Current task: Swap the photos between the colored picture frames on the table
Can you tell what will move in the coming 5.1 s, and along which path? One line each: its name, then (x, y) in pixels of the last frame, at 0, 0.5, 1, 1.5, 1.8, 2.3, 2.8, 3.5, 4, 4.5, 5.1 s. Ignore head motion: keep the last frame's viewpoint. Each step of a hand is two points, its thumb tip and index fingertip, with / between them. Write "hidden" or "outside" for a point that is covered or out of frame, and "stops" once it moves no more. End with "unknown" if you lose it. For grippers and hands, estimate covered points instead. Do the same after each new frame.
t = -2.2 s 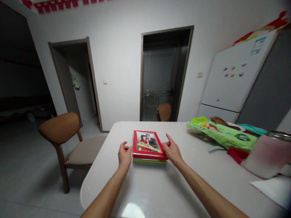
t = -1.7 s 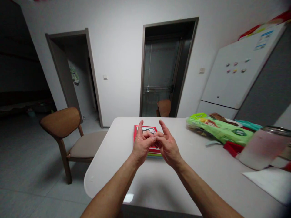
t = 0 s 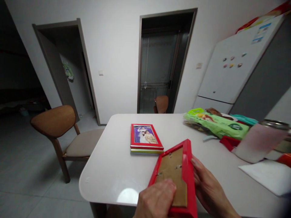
red picture frame: (174, 179) (153, 181) (154, 174) (154, 173) (153, 173) (152, 173) (153, 174) (154, 173) (155, 177) (153, 174) (158, 175)
brown backing board with stand: (172, 177) (157, 181) (154, 171) (154, 170) (151, 171) (149, 171) (151, 173) (153, 173) (149, 169) (116, 170) (121, 171)
left hand: (179, 213)/(179, 188) (175, 214)/(175, 201) (178, 212)/(175, 189) (139, 173)/(134, 157) (137, 173)/(135, 157) (136, 173)/(135, 157) (137, 173)/(136, 158) (137, 174)/(135, 159) (140, 165)/(139, 161) (109, 162)/(109, 165) (112, 165)/(110, 157)
right hand: (190, 158)/(183, 149) (166, 166)/(162, 161) (167, 163)/(163, 155) (165, 164)/(161, 158) (157, 157)/(154, 153) (147, 156)/(145, 151) (141, 163)/(140, 163) (155, 180)/(152, 171) (156, 172)/(151, 161) (165, 165)/(164, 158) (172, 165)/(171, 153)

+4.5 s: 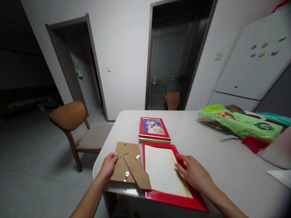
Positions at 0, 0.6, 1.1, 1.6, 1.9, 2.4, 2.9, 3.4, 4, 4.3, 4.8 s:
red picture frame: (165, 170) (170, 172) (173, 170) (175, 170) (178, 174) stops
photo of couple in red dress and dark suit: (164, 170) (164, 170) (173, 169) (156, 160) (151, 169) (155, 169) (156, 166) (160, 162) (182, 172) (179, 173) (180, 173)
left hand: (120, 156)/(120, 159) (123, 159)/(121, 151) (168, 179)/(162, 163) (159, 156)/(153, 139) (136, 164)/(133, 150) (137, 164)/(136, 153) (163, 197)/(162, 168) (154, 161)/(153, 155) (168, 188)/(162, 167) (176, 204)/(167, 175) (128, 187)/(126, 166)
right hand: (177, 163)/(177, 155) (186, 163)/(184, 151) (187, 157)/(185, 148) (187, 155)/(187, 144) (190, 161)/(189, 155) (191, 162)/(189, 155) (162, 159)/(157, 154) (171, 160)/(168, 155) (187, 159)/(181, 153) (184, 160)/(186, 159) (149, 168)/(149, 158)

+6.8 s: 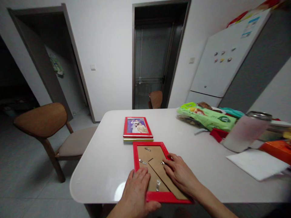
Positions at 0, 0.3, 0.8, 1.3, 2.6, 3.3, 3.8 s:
red picture frame: (156, 168) (155, 169) (155, 169) (154, 169) (153, 170) (169, 165) (192, 152)
brown backing board with stand: (155, 168) (155, 168) (155, 168) (154, 167) (153, 169) (170, 164) hidden
left hand: (161, 209)/(152, 174) (161, 209)/(152, 175) (160, 209)/(151, 175) (159, 210)/(150, 176) (158, 213)/(151, 186) (173, 200)/(170, 187) (190, 161)/(171, 139)
right hand: (165, 164)/(162, 161) (167, 170)/(163, 163) (164, 197)/(154, 188) (165, 206)/(154, 191) (147, 147)/(149, 149) (186, 157)/(178, 155) (200, 157)/(196, 149)

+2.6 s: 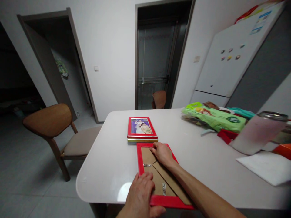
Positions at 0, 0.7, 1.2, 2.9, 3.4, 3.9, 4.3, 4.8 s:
red picture frame: (159, 171) (175, 166) (200, 153) (198, 157) stops
brown backing board with stand: (158, 171) (174, 165) hidden hidden hidden hidden hidden hidden
red picture frame: (141, 127) (141, 127) (141, 127) (150, 158) (147, 170) stops
purple wedding photo with cream backing paper: (141, 127) (141, 127) (141, 127) (151, 156) hidden hidden hidden hidden
left hand: (164, 215)/(157, 187) (181, 203)/(177, 189) (198, 163)/(177, 140) (143, 158)/(143, 150) unknown
right hand: (152, 147)/(153, 150) (193, 158)/(185, 157) (208, 158)/(203, 150) (159, 147)/(158, 138) (162, 160)/(154, 156) (161, 160)/(160, 154) (157, 165)/(156, 156) (159, 164)/(156, 158)

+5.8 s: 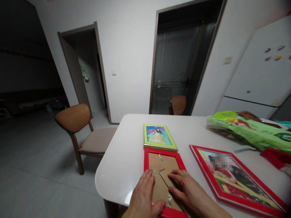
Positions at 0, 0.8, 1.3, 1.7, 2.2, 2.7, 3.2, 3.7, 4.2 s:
red picture frame: (167, 180) (167, 181) (167, 180) (168, 181) (167, 180) (168, 182) (168, 181) (172, 185) (170, 182)
brown backing board with stand: (166, 179) (166, 179) (166, 178) (166, 180) (167, 179) (167, 181) (166, 179) (163, 175) (128, 170)
left hand: (160, 205)/(155, 178) (160, 202)/(155, 177) (157, 200)/(154, 174) (157, 201)/(152, 172) (157, 201)/(152, 172) (157, 201)/(152, 172) (158, 199)/(152, 172) (154, 176)/(149, 161) (120, 164)/(120, 159)
right hand: (171, 188)/(167, 179) (166, 197)/(164, 199) (156, 182)/(152, 178) (158, 172)/(155, 171) (153, 167)/(153, 171) (160, 157)/(159, 157) (168, 185)/(165, 174) (169, 179)/(163, 166) (186, 179)/(184, 167)

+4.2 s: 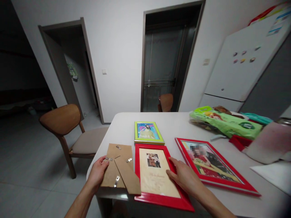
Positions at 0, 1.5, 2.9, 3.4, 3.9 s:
red picture frame: (157, 173) (161, 171) (168, 174) stops
purple wedding photo with cream backing paper: (157, 171) (138, 164) (172, 172) (167, 173) (165, 174)
left hand: (111, 161)/(111, 157) (135, 172)/(128, 160) (155, 178)/(148, 162) (167, 203)/(158, 177) (154, 202)/(148, 175)
right hand: (170, 168)/(169, 157) (182, 165)/(180, 161) (180, 160)/(173, 153) (173, 160)/(172, 158) (171, 162)/(172, 158)

